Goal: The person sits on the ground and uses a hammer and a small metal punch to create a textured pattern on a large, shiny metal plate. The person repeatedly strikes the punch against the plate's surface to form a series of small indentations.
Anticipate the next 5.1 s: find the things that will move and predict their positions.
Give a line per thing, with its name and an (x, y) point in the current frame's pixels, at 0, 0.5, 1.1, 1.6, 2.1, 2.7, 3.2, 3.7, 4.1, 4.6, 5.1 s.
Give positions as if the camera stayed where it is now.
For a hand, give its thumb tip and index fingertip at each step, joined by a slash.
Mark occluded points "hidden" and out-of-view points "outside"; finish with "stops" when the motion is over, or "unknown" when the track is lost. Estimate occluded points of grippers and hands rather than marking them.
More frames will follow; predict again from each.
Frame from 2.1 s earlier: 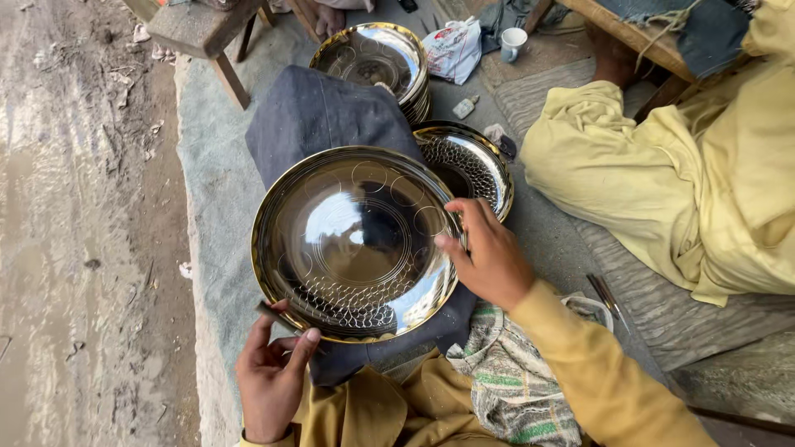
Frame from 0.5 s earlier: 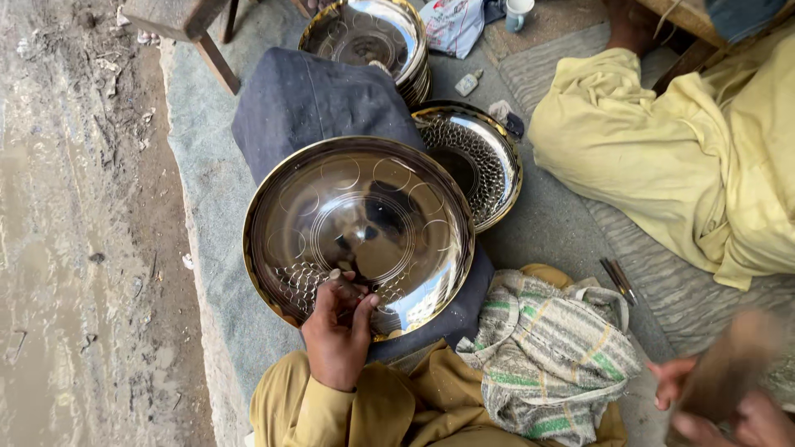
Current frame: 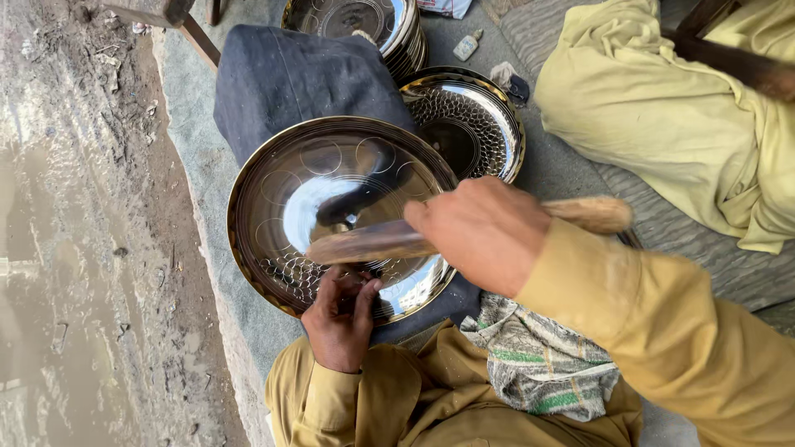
small metal punch: (347, 276) (394, 270) (363, 258) (332, 282) (349, 265) (404, 276) (370, 260) (332, 271) (361, 259) (360, 259) (336, 259)
wooden stick mallet: (470, 231) (474, 257) (441, 209) (411, 204) (410, 199) (466, 296) (460, 234) (411, 205) (394, 207) (450, 211) (420, 212)
left hand: (371, 283)/(345, 263) (389, 291)/(397, 258) (370, 281)/(361, 250) (360, 282)/(330, 279) (369, 280)/(348, 253) (393, 298)/(406, 266) (371, 286)/(366, 248) (357, 283)/(328, 264) (369, 287)/(353, 252) (372, 288)/(355, 249) (365, 281)/(336, 256)
right hand: (441, 224)/(426, 210) (487, 302)/(495, 264) (485, 264)/(476, 224) (368, 228)/(357, 212) (473, 226)/(439, 201) (489, 329)/(504, 311) (480, 286)/(491, 245) (401, 234)/(375, 197) (443, 216)/(415, 192) (489, 259)/(485, 215) (432, 224)/(409, 195)

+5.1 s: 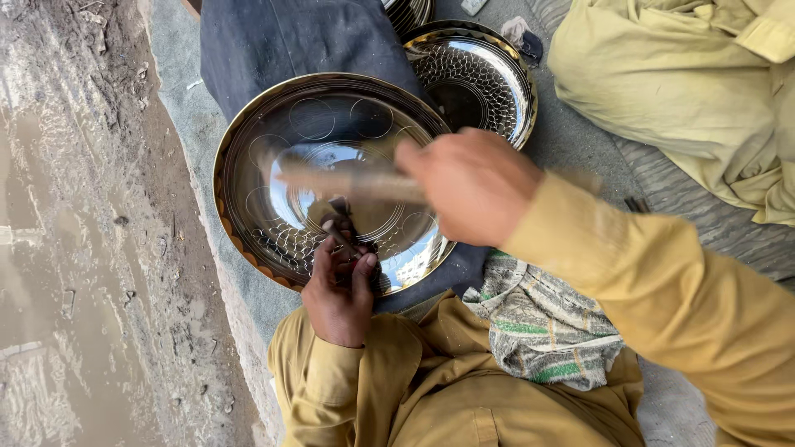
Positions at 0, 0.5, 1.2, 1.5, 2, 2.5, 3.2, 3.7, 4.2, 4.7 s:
small metal punch: (339, 237) (338, 248) (380, 229) (405, 243) (353, 235) (337, 244) (351, 235) (403, 243) (369, 245) (335, 247)
wooden stick mallet: (429, 187) (407, 162) (462, 198) (485, 245) (457, 190) (419, 166) (447, 169) (471, 248) (459, 283) (410, 188)
left hand: (370, 259)/(339, 234) (370, 260)/(336, 243) (388, 258)/(375, 223) (396, 267)/(407, 232) (377, 260)/(353, 228) (367, 257)/(336, 241) (379, 255)/(357, 231) (393, 267)/(401, 235) (401, 287)/(422, 264) (365, 262)/(332, 242)
right hand: (441, 201)/(417, 170) (418, 177)/(386, 144) (517, 240)/(495, 198) (517, 297)/(522, 260) (482, 252)/(497, 206) (418, 189)/(404, 169) (454, 187)/(435, 173) (520, 282)/(510, 243) (486, 309)/(504, 291) (456, 220)/(453, 190)

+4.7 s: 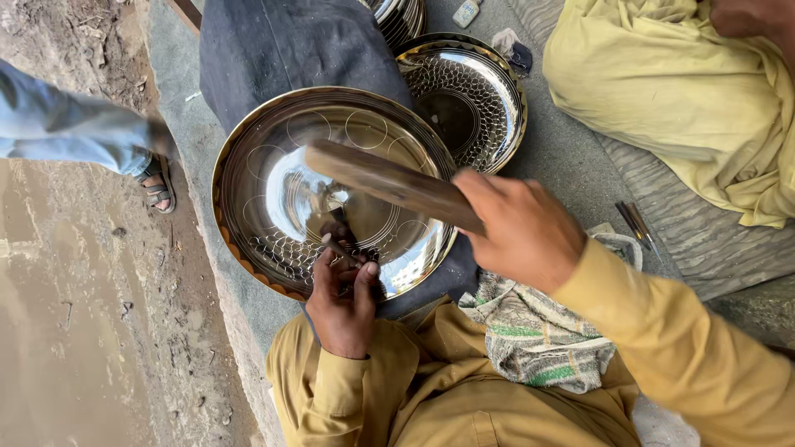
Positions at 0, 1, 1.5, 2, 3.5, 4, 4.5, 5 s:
small metal punch: (340, 251) (335, 253) (330, 260) (355, 243) (369, 231) (414, 232) (437, 256) (446, 281)
wooden stick mallet: (416, 192) (371, 177) (331, 169) (447, 170) (428, 157) (496, 225) (561, 270) (542, 305)
left hand: (370, 266)/(337, 246) (370, 260)/(337, 247) (365, 260)/(330, 258) (384, 255)/(361, 239) (395, 252)/(371, 222) (415, 255)/(413, 220) (426, 280)/(439, 243) (422, 289)/(448, 269)
right hand: (463, 224)/(460, 194) (387, 198)/(385, 186) (328, 196)/(328, 175) (415, 176)/(415, 174) (497, 191)/(477, 160) (555, 253)/(531, 211) (543, 306)/(568, 294) (520, 328)/(538, 310)

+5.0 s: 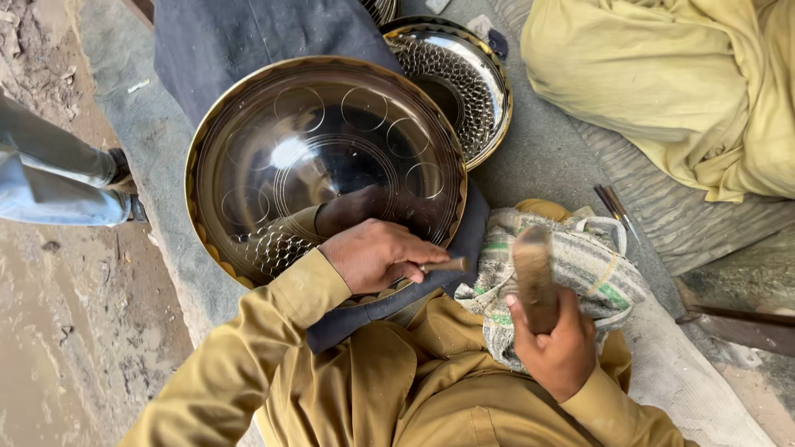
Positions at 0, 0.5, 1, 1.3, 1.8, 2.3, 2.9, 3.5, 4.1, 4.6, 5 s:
small metal punch: (443, 266) (447, 265) (449, 268) (436, 240) (367, 221) (407, 215) (447, 251) (443, 244) (366, 217) (398, 210) (428, 226)
wooden stick mallet: (535, 286) (519, 265) (529, 292) (496, 262) (446, 152) (486, 198) (517, 260) (539, 261) (452, 143) (482, 167) (504, 244)
left hand: (419, 275)/(446, 253) (422, 283)/(453, 256) (406, 274)/(452, 256) (404, 262)/(435, 240) (390, 240)/(364, 214) (408, 245)/(399, 208) (424, 266)/(450, 243) (422, 262)/(441, 235) (388, 233)/(363, 206) (405, 235)/(398, 196) (424, 245)/(433, 213)
right hand: (514, 310)/(532, 291) (518, 302)/(541, 286) (509, 307)/(525, 286) (511, 306)/(527, 288) (508, 194)/(499, 154) (549, 236)/(534, 199) (521, 305)/(539, 284) (521, 305)/(536, 286) (528, 186)/(516, 144) (547, 205)/(535, 176) (544, 282)/(545, 244)

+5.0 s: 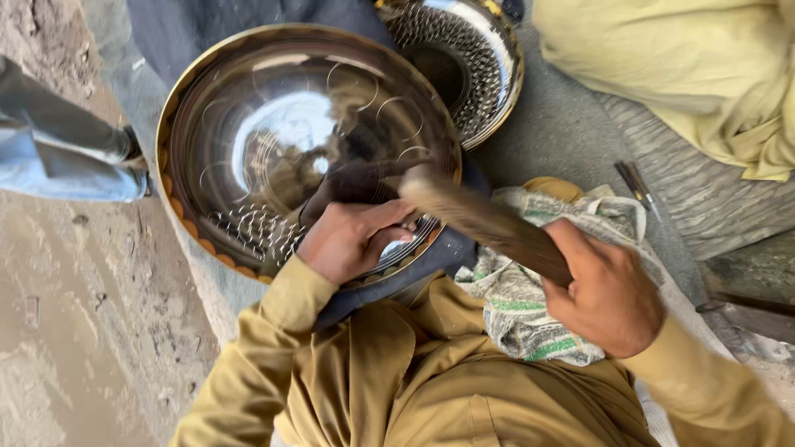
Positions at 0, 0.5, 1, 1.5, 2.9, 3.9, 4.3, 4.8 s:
small metal punch: (411, 217) (436, 232) (394, 212) (340, 213) (425, 222) (320, 221) (338, 222) (375, 218)
wooden stick mallet: (497, 232) (496, 243) (488, 183) (458, 162) (490, 244) (432, 159) (497, 154) (521, 190)
left hand: (408, 237)/(417, 203) (410, 246)/(438, 221) (384, 233)/(390, 196) (366, 225)/(332, 198) (409, 239)/(435, 215) (358, 225)/(332, 219) (364, 221)/(342, 215) (368, 221)/(360, 210)
right hand: (541, 273)/(541, 231) (516, 282)/(531, 257) (528, 254)/(535, 227) (522, 204)/(512, 155) (513, 282)/(529, 255) (499, 179)/(480, 146) (484, 156)/(464, 135) (534, 194)/(519, 164)

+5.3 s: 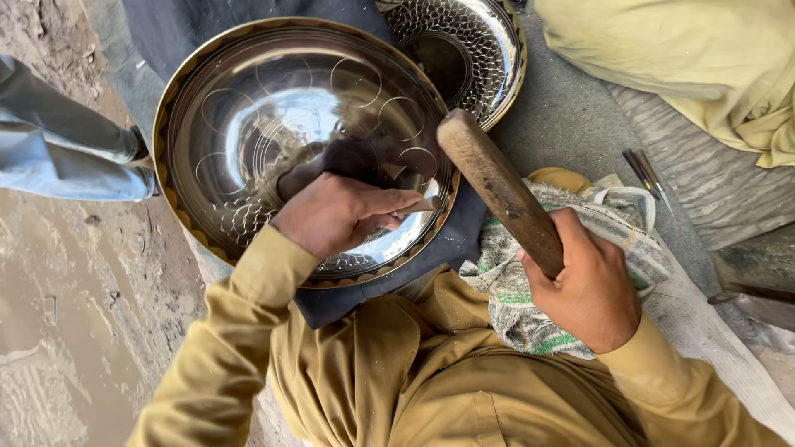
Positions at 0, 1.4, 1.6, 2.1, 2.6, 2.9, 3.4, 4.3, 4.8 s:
large shiny metal plate with gold rim: (307, 153) (307, 153) (307, 153) (307, 153) (307, 153) (307, 153) (307, 153) (307, 189) (307, 202)
small metal punch: (417, 206) (239, 242) (294, 230) (327, 215) (339, 217) (288, 264) (196, 348) (253, 355) (316, 234)
wooden stick mallet: (507, 201) (461, 163) (494, 158) (437, 162) (514, 180) (494, 161) (544, 222) (443, 40) (407, 30)
left hand: (398, 228)/(423, 195) (293, 250)/(255, 225) (332, 242)/(300, 214) (355, 217)/(331, 208) (360, 214)/(343, 199) (357, 217)/(337, 207) (190, 317)/(193, 306) (272, 353)/(251, 335) (342, 264)/(320, 226)
right hand: (527, 256)/(543, 235) (493, 211)/(503, 168) (497, 225)/(519, 176) (514, 160)/(478, 139) (526, 173)/(492, 149) (466, 155)/(454, 140) (534, 225)/(528, 214) (442, 128)/(463, 108) (419, 126)/(454, 87)

